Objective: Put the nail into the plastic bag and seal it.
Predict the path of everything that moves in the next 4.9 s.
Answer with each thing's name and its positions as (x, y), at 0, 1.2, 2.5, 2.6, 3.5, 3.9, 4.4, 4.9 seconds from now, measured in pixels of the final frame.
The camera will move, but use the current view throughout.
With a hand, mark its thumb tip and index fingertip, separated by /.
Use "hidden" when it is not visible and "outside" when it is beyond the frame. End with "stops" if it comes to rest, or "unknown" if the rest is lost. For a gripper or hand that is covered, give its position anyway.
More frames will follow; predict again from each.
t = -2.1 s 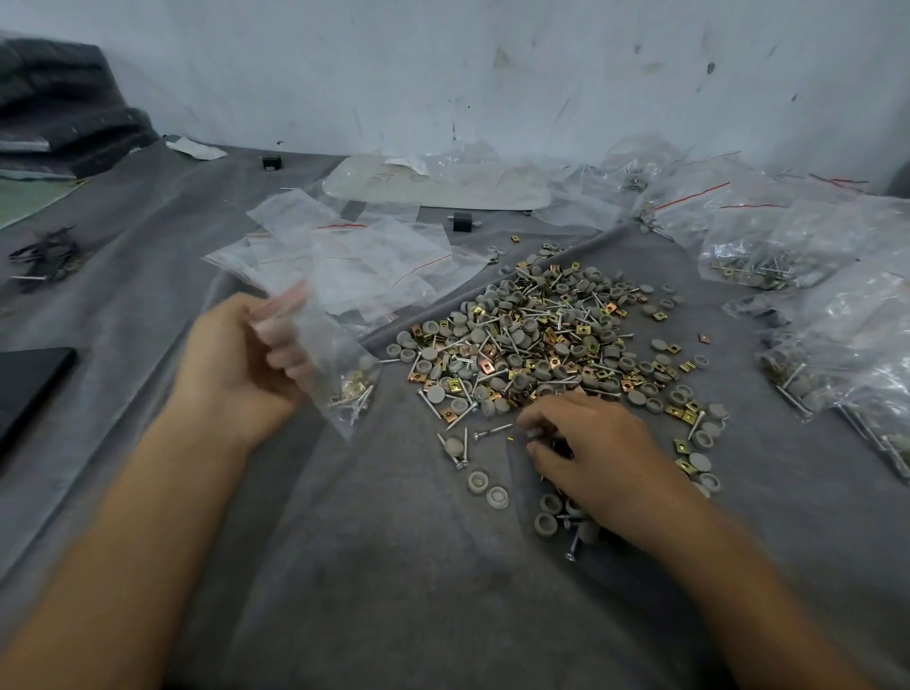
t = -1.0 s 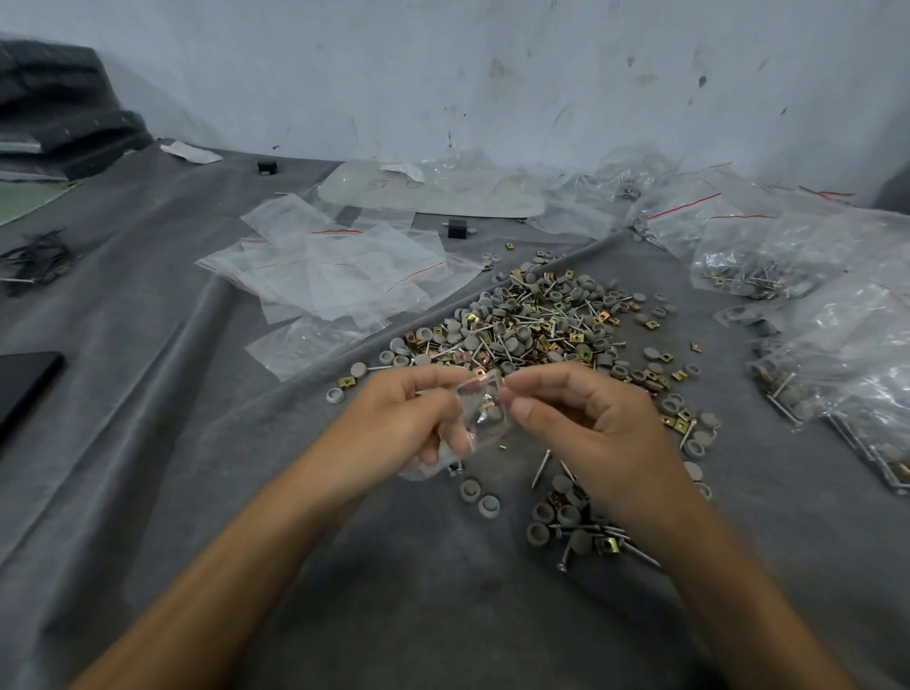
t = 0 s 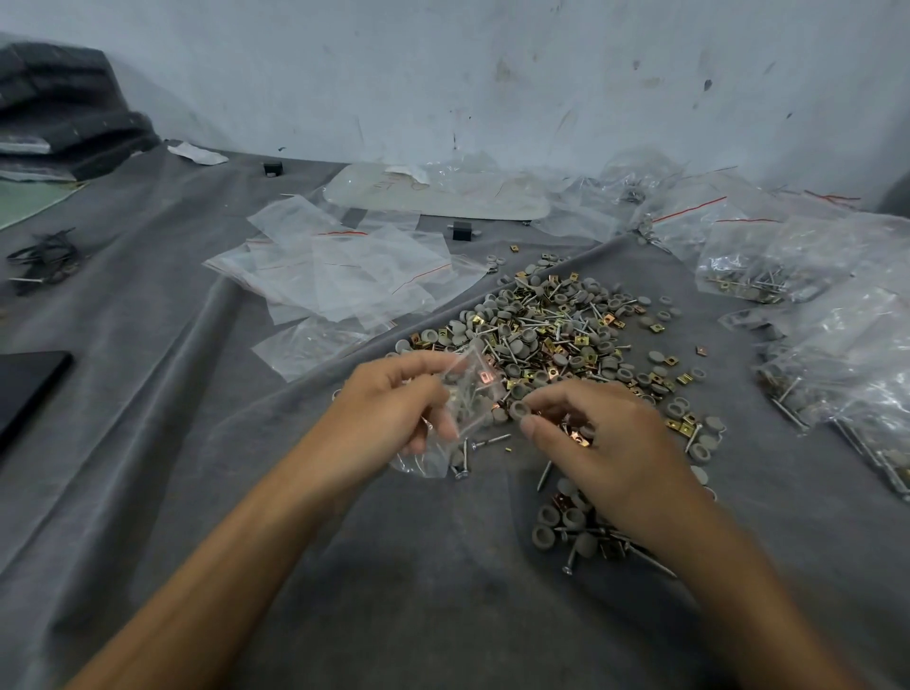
clear zip bag with red strip: (448, 415) (443, 414) (443, 413) (444, 412) (485, 437) (485, 437) (490, 421) (502, 414)
round grey plastic cap: (543, 538) hidden (521, 497) (520, 495) (518, 417) hidden hidden hidden
left hand: (439, 392)/(473, 366) (438, 393)/(471, 366) (435, 391)/(471, 367) (435, 392)/(471, 366) (472, 436)/(528, 407) (473, 436)/(526, 404) (526, 451)/(511, 370) (476, 376)/(490, 375)
right hand: (523, 417)/(519, 414) (525, 536)/(523, 499) (527, 500)/(524, 488) (522, 496)/(521, 480) (520, 428)/(527, 418) (514, 418)/(513, 408) (509, 428)/(511, 419) (524, 410)/(520, 374)

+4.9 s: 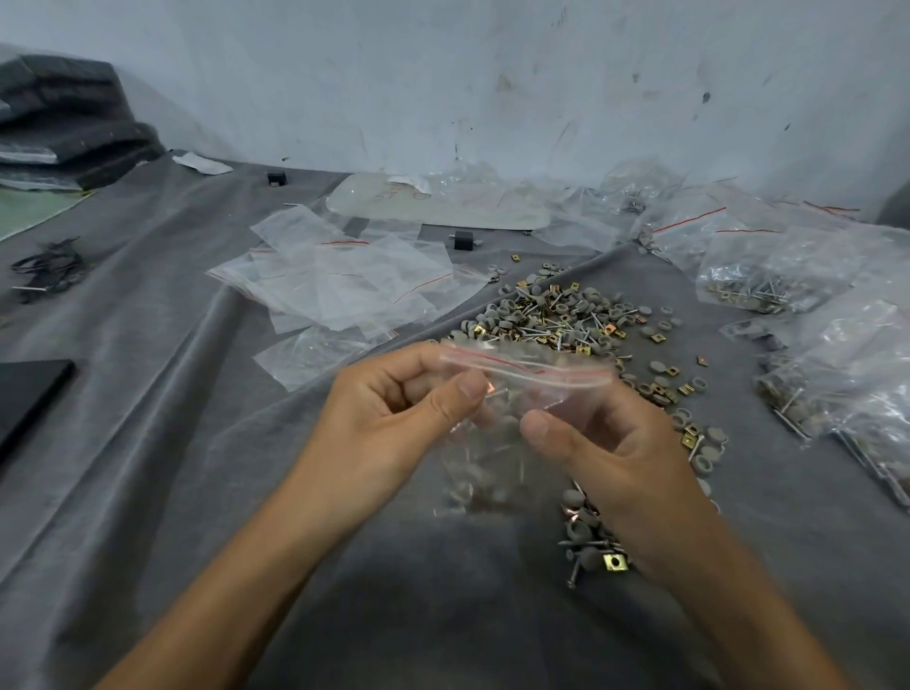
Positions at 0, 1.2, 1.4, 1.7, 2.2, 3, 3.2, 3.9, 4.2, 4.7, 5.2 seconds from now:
clear zip bag with red strip: (505, 427) (521, 474) (521, 475) (518, 469) (517, 463) (510, 458) (517, 453) (622, 378) (894, 372) outside outside
left hand: (479, 388)/(493, 387) (517, 413)/(529, 412) (515, 409)/(525, 403) (512, 407)/(520, 401) (509, 412)/(518, 396) (508, 395)/(500, 385) (502, 387)/(510, 377) (436, 355)/(429, 364) (424, 349)/(412, 376) (431, 338)/(422, 353) (359, 356)/(351, 333)
right hand: (527, 422)/(523, 386) (530, 419)/(527, 420) (534, 415)/(531, 417) (541, 409)/(533, 409) (546, 405)/(540, 401) (570, 393)/(542, 385) (585, 389)/(553, 379) (661, 352)/(642, 359) (907, 355)/(905, 356) outside (510, 334)/(502, 343)

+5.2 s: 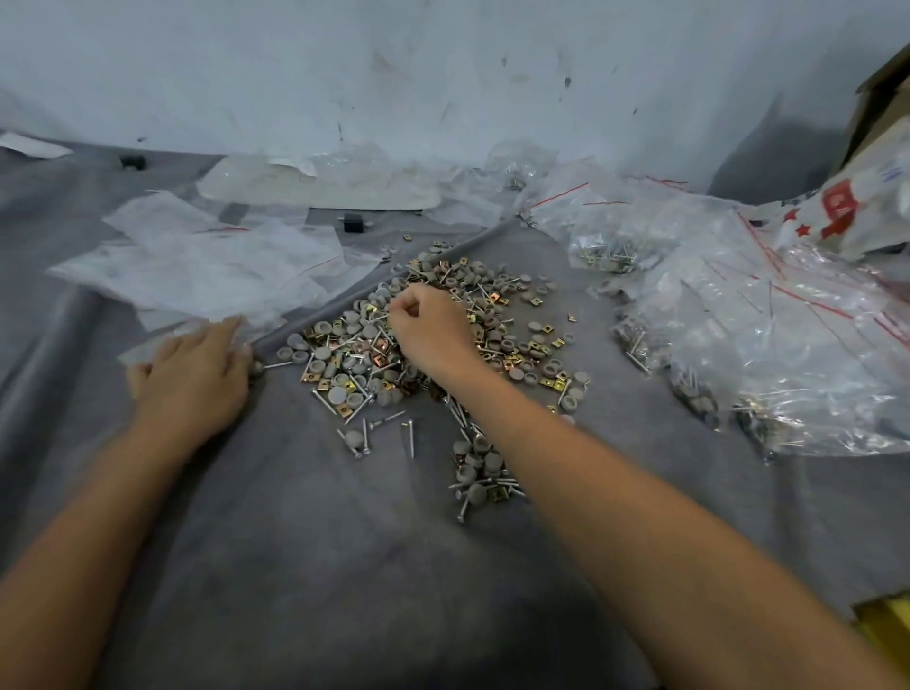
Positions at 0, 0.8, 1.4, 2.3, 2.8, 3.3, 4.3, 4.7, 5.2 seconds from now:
clear zip bag with red strip: (178, 341) (220, 330) (345, 348) (359, 386) (369, 338) (386, 349) (372, 342) (202, 316) (275, 364)
left hand: (245, 346)/(235, 323) (195, 345)/(196, 349) (324, 344)/(342, 354) (335, 342)/(313, 338) (419, 402)/(409, 387) (393, 394)/(387, 402) (389, 422)/(409, 377) (155, 294)/(177, 251) (307, 368)/(333, 338)
right hand: (397, 308)/(391, 318) (398, 297)/(403, 329) (397, 302)/(401, 316) (413, 381)/(406, 388) (417, 372)/(423, 378) (399, 392)/(408, 388) (400, 384)/(401, 433) (435, 373)/(430, 364) (438, 358)/(427, 342)

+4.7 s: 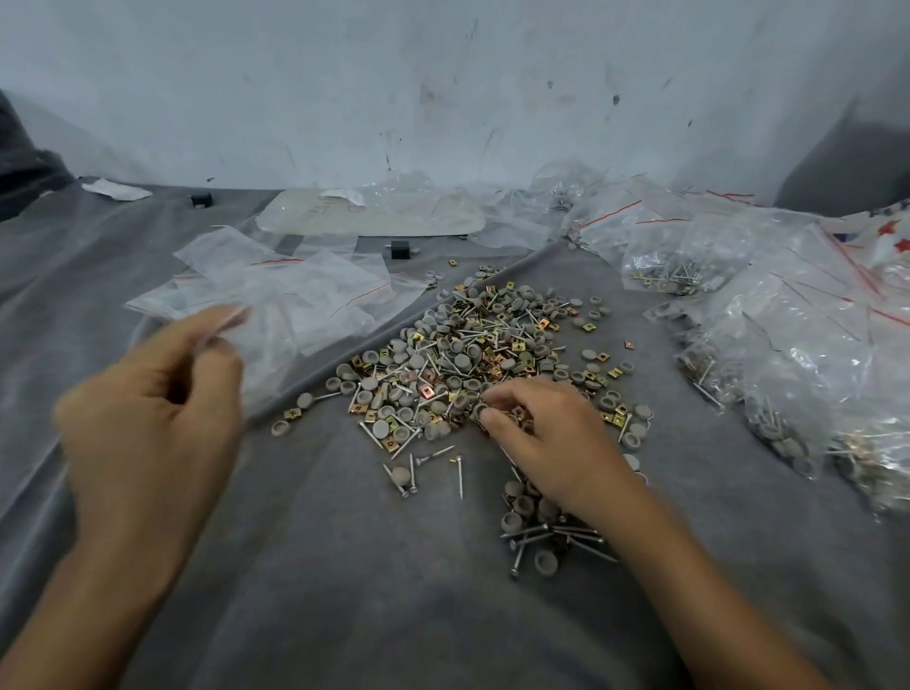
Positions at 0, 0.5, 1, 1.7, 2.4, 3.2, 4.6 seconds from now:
clear zip bag with red strip: (256, 356) (326, 400) (333, 397) (382, 418) (385, 417) (387, 416) (403, 418)
left hand: (213, 334)/(235, 290) (355, 402)/(381, 371) (386, 395)/(399, 365) (397, 422)/(433, 393) (384, 409)/(415, 383) (387, 412)/(422, 392) (380, 401)/(422, 385)
right hand: (485, 408)/(479, 397) (487, 389)/(474, 372) (499, 369)/(494, 369) (447, 411)/(438, 409) (533, 384)/(517, 379) (462, 406)/(464, 388) (478, 379)/(465, 362)

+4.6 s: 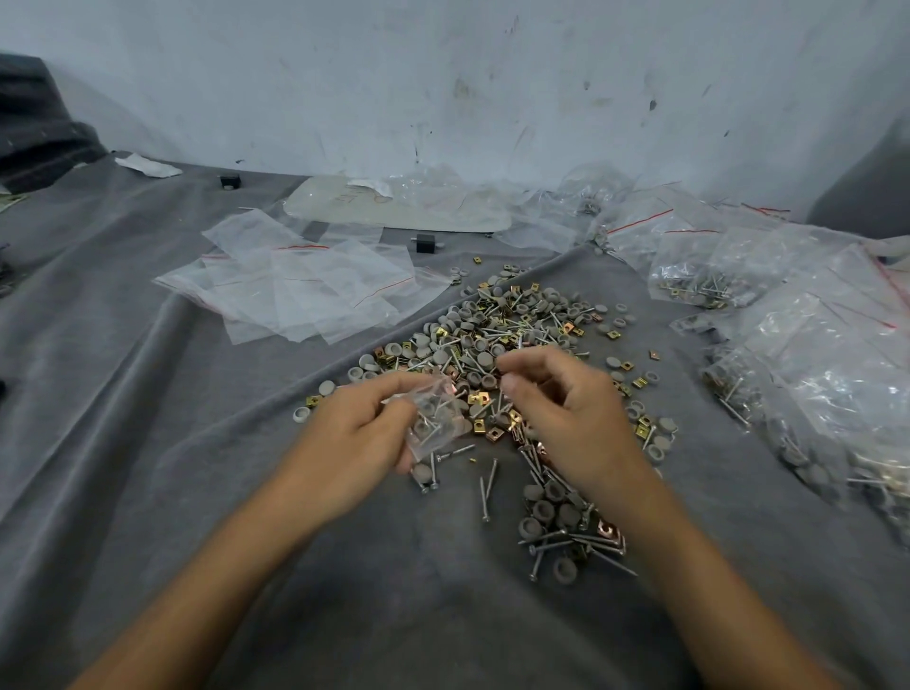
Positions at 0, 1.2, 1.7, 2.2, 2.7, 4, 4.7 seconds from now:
clear zip bag with red strip: (429, 414) (423, 411) (416, 406) (417, 407) (422, 413) (400, 387) (402, 389)
left hand: (408, 395)/(450, 382) (399, 392)/(436, 371) (390, 390)/(430, 371) (391, 390)/(430, 370) (402, 397)/(441, 388) (368, 366)/(406, 356) (373, 367)/(407, 354)
right hand: (506, 380)/(496, 362) (494, 409)/(476, 394) (466, 411)/(474, 402) (447, 440)/(457, 431) (493, 395)/(485, 384) (458, 435)/(454, 431) (452, 450)/(453, 451)

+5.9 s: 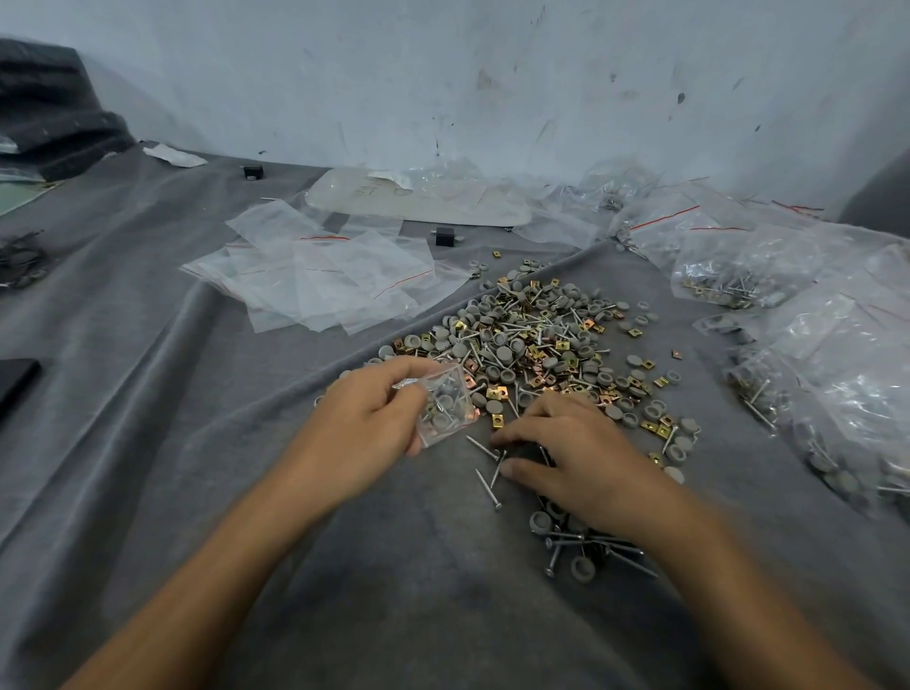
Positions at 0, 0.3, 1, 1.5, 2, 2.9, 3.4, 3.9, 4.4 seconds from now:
silver nail: (488, 489) (488, 489) (488, 489) (488, 489) (484, 473) (462, 411) hidden hidden hidden
left hand: (414, 383)/(453, 368) (416, 384)/(453, 368) (418, 386)/(455, 373) (420, 387)/(455, 376) (421, 384)/(457, 369) (430, 396)/(466, 378) (429, 385)/(464, 374) (419, 385)/(457, 374) (427, 387)/(459, 379)
right hand: (495, 461)/(484, 428) (488, 460)/(474, 435) (502, 411)/(494, 411) (487, 412)/(478, 402) (496, 469)/(504, 464) (471, 428)/(479, 424) (500, 398)/(491, 390) (486, 421)/(489, 424) (488, 409)/(479, 383)

